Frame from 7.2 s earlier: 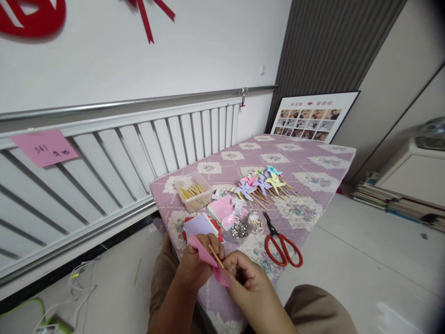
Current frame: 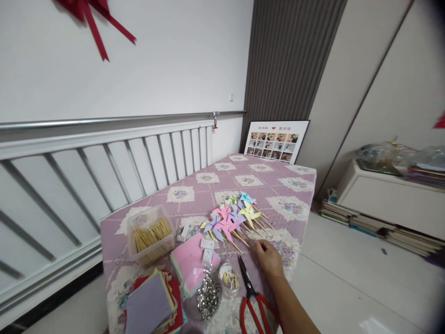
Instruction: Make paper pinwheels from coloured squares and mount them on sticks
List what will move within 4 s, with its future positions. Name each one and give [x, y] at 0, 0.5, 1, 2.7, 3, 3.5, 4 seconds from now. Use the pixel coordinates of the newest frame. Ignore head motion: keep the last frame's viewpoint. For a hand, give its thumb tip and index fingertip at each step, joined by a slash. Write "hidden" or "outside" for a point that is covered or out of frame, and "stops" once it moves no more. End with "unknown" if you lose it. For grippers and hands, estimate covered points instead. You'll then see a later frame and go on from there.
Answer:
lavender paper square: [148, 305] [148, 305] [148, 305] hidden [145, 286] [122, 282] [118, 279]
right hand: [256, 241]/[254, 245] [252, 250]/[254, 245] [209, 328]/[210, 321] [200, 332]/[200, 325] stops

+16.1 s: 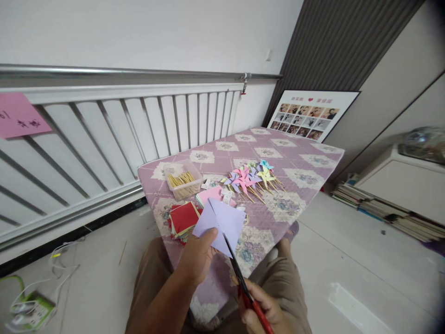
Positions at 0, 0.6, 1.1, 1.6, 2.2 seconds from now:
lavender paper square: [220, 225] [219, 225] [219, 225] [218, 231] [221, 246]
red-handled scissors: [245, 289] [245, 287] [244, 286] [273, 270] [251, 250]
left hand: [218, 228]/[218, 212] [218, 228]/[219, 215] [218, 228]/[216, 212] [210, 229]/[213, 229] [214, 239]/[217, 243]
right hand: [245, 314]/[229, 279] [244, 312]/[231, 278] [246, 310]/[231, 277] [278, 281]/[255, 256] [234, 248]/[236, 231]

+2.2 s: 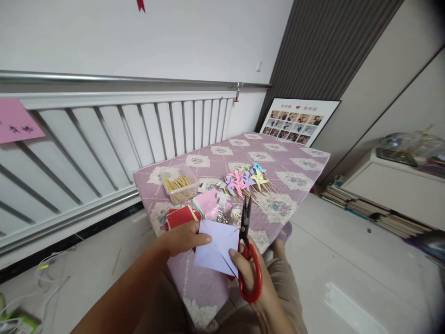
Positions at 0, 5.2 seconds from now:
lavender paper square: [218, 247] [208, 225]
red-handled scissors: [246, 249] [262, 273]
left hand: [211, 240]/[214, 244] [205, 227]/[206, 227]
right hand: [231, 247]/[232, 232] [261, 279]/[248, 259]

